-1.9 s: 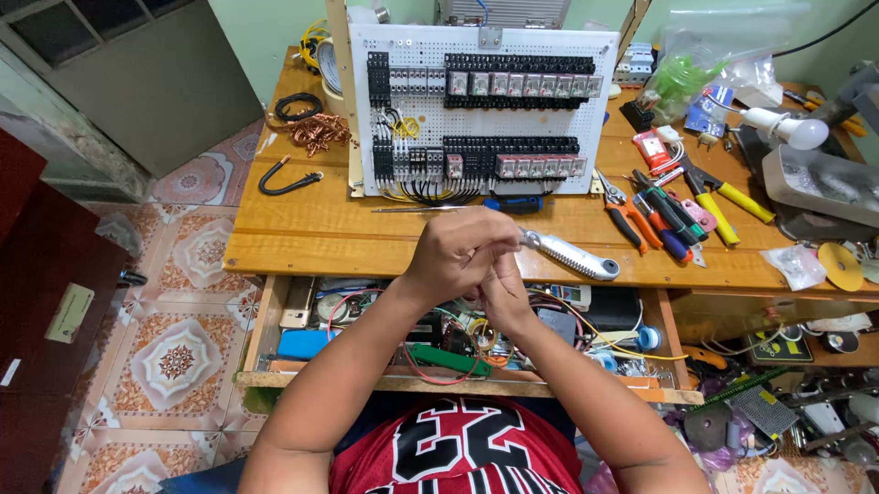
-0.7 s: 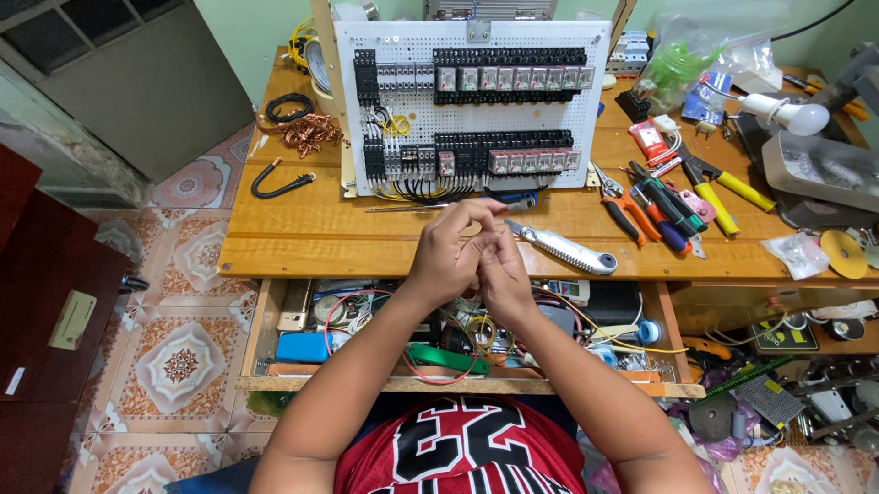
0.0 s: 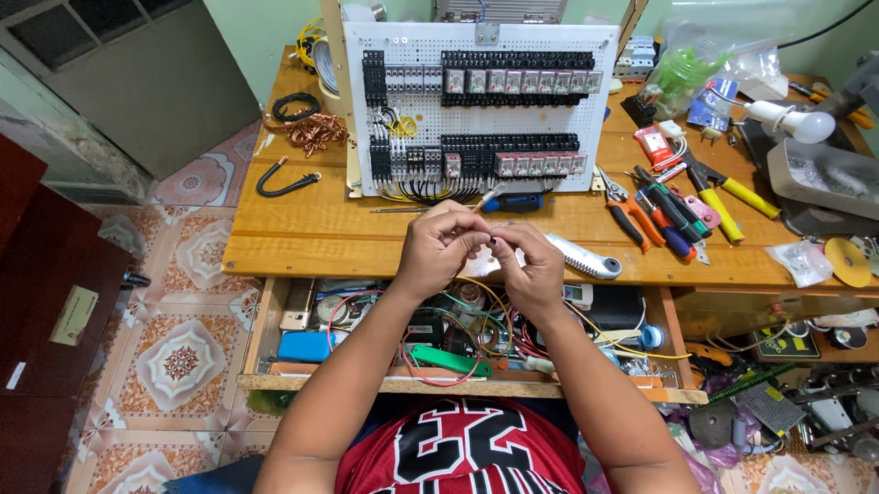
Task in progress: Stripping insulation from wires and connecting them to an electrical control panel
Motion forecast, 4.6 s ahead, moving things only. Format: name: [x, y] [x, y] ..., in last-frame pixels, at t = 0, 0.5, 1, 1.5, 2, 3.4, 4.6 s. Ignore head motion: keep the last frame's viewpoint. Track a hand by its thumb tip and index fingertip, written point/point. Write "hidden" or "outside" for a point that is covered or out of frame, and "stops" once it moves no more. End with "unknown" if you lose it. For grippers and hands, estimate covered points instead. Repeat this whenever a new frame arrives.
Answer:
short black insulated cable with ring terminal: [269, 191] [269, 191] [269, 191] [269, 191] [269, 191] [269, 191] [295, 182]
bare copper wire with ring terminal: [481, 209] [487, 214] [466, 196] [504, 224] [227, 142] [301, 119] [301, 119]
scrap of black wire insulation: [492, 243] [490, 244] [464, 224] [326, 262] [91, 303] hidden hidden
left hand: [488, 231]/[487, 225] [490, 244]/[489, 232] [467, 221]/[466, 219] [333, 259]/[321, 252] [104, 309]/[88, 300] [223, 238]/[230, 230] [280, 182]/[276, 169]
right hand: [491, 239]/[488, 232] [492, 244]/[487, 236] [444, 285]/[446, 273] [442, 267]/[436, 272] [281, 146]/[288, 148] [285, 220]/[294, 214] [534, 287]/[526, 277]

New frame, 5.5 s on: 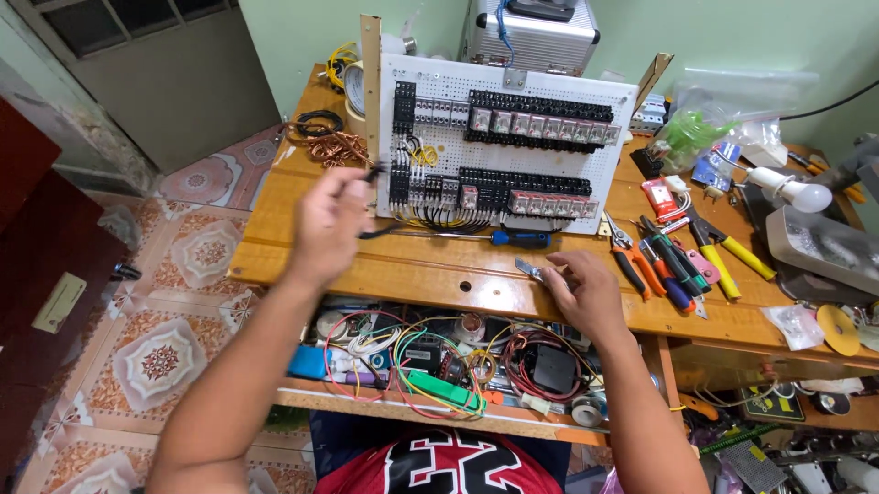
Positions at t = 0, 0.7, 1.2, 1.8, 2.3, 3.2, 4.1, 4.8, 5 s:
short black insulated cable with ring terminal: [371, 206] [464, 271] [481, 263] [461, 284] [455, 283] stops
white and silver utility knife: [554, 279] [547, 281] [500, 305] [505, 302] [522, 293] [551, 277] [552, 294] [561, 275] [566, 273]
left hand: [358, 187]/[367, 173] [462, 235]/[471, 224] [479, 262]/[487, 247] [464, 264]/[465, 250] [445, 280]/[457, 265] [446, 278]/[447, 273] stops
right hand: [545, 269]/[547, 256] [551, 294]/[555, 274] [494, 321]/[493, 286] [502, 313]/[495, 286] [513, 296]/[502, 280] [475, 284]/[465, 279] [488, 291]/[462, 281] stops

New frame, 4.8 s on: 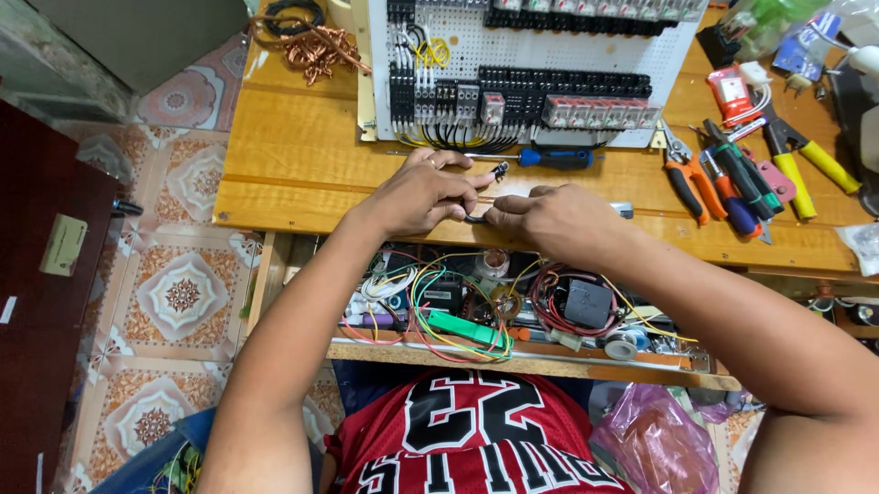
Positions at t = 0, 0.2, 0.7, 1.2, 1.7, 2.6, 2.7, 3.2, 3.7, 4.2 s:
short black insulated cable with ring terminal: [474, 218] [476, 218] [479, 218] [479, 217] [478, 220] [482, 218] [483, 219] [489, 200] [505, 191] [505, 181]
white and silver utility knife: [613, 211] [618, 209] [627, 201] [630, 192] [633, 196] [628, 210] [631, 214] [650, 220] [630, 219] [630, 219]
left hand: [469, 216]/[467, 210] [469, 216]/[467, 210] [468, 215]/[467, 209] [468, 215]/[467, 209] [468, 215]/[468, 209] [468, 215]/[467, 209] [470, 217]/[468, 210] [488, 217]/[472, 203] [508, 224]/[500, 210] [518, 228]/[525, 216]
right hand: [515, 226]/[493, 220] [517, 227]/[491, 215] [529, 223]/[500, 213] [535, 214]/[508, 211] [545, 218]/[517, 210] [553, 229]/[526, 211] [553, 230]/[527, 212] [565, 217]/[563, 203] [549, 189]/[539, 216] [534, 214]/[526, 225]

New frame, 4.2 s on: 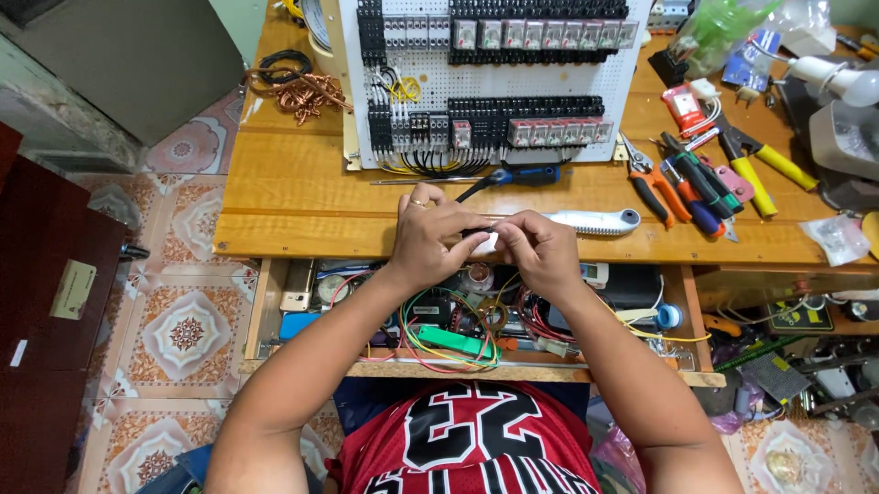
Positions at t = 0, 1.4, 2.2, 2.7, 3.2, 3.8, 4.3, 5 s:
short black insulated cable with ring terminal: [470, 195] [478, 251] [449, 216] [458, 219] [459, 202] [464, 200] [466, 192] [466, 206]
left hand: [484, 235]/[489, 224] [492, 256]/[485, 240] [492, 247]/[480, 240] [487, 237]/[484, 242] [487, 230]/[489, 226] [491, 226]/[492, 222] [487, 218]/[485, 223] [478, 209]/[481, 223]
right hand: [500, 223]/[495, 234] [492, 226]/[488, 236] [495, 237]/[489, 232] [500, 240]/[491, 230] [501, 235]/[492, 224] [501, 232]/[494, 221] [495, 227]/[491, 218] [485, 216]/[486, 216]

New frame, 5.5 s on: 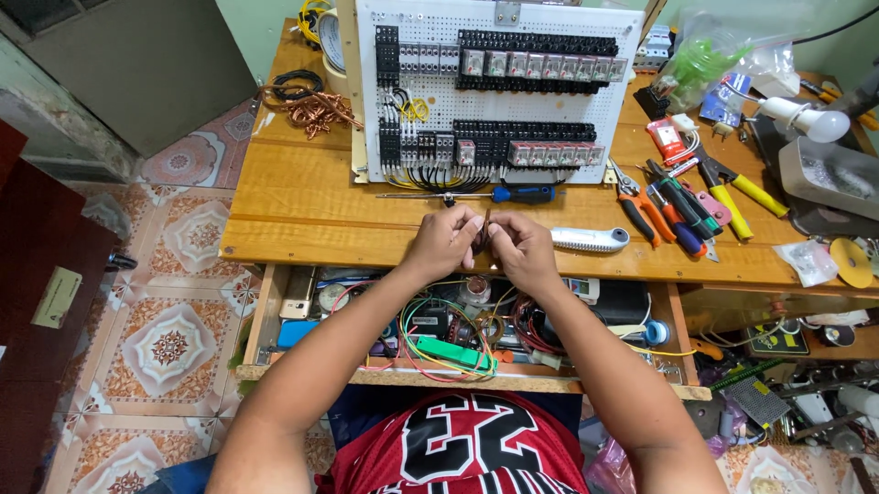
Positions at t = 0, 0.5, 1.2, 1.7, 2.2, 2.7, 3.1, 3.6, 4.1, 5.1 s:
short black insulated cable with ring terminal: [481, 229] [476, 216] [467, 227] [464, 237] [467, 251] [469, 253] [471, 250] [476, 242] [477, 252] [480, 221]
left hand: [480, 221]/[482, 235] [481, 236]/[488, 234] [481, 244]/[472, 216] [471, 240]/[466, 242] [469, 225]/[469, 244] [471, 224]/[467, 249] [477, 222]/[472, 242] [480, 228]/[478, 231] [481, 253]/[475, 251] [474, 226]/[479, 231]
right hand: [494, 227]/[484, 225] [489, 222]/[492, 223] [485, 224]/[478, 224] [474, 235]/[472, 232] [471, 235]/[475, 226] [478, 222]/[476, 225] [482, 220]/[478, 227] [489, 215]/[485, 225] [483, 232]/[479, 247] [501, 219]/[483, 239]

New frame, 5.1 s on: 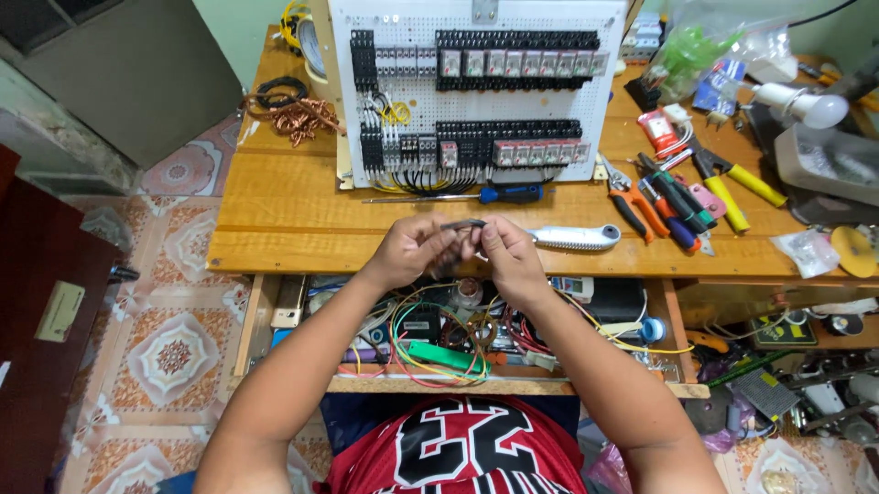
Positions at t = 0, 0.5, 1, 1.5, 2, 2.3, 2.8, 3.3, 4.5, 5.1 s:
short black insulated cable with ring terminal: [463, 225] [456, 250] [468, 239] [465, 251] [458, 258] [469, 227] [470, 241] [466, 233] [456, 247] [455, 247]
white and silver utility knife: [569, 237] [569, 237] [569, 237] [569, 237] [569, 237] [569, 237] [569, 237] [569, 237] [475, 232] [464, 233]
left hand: [458, 230]/[463, 235] [457, 240]/[465, 243] [464, 253]/[470, 228] [464, 239]/[463, 241] [462, 237]/[464, 239] [453, 221]/[452, 217] [456, 223]/[451, 216] [449, 224]/[448, 215] [450, 236]/[448, 229] [448, 235]/[445, 232]
right hand: [484, 223]/[467, 243] [477, 235]/[478, 266] [489, 218]/[480, 249] [480, 225]/[484, 259] [476, 234]/[485, 269] [488, 216]/[478, 242] [480, 214]/[461, 226] [488, 217]/[488, 205] [481, 238]/[469, 222] [477, 240]/[469, 229]

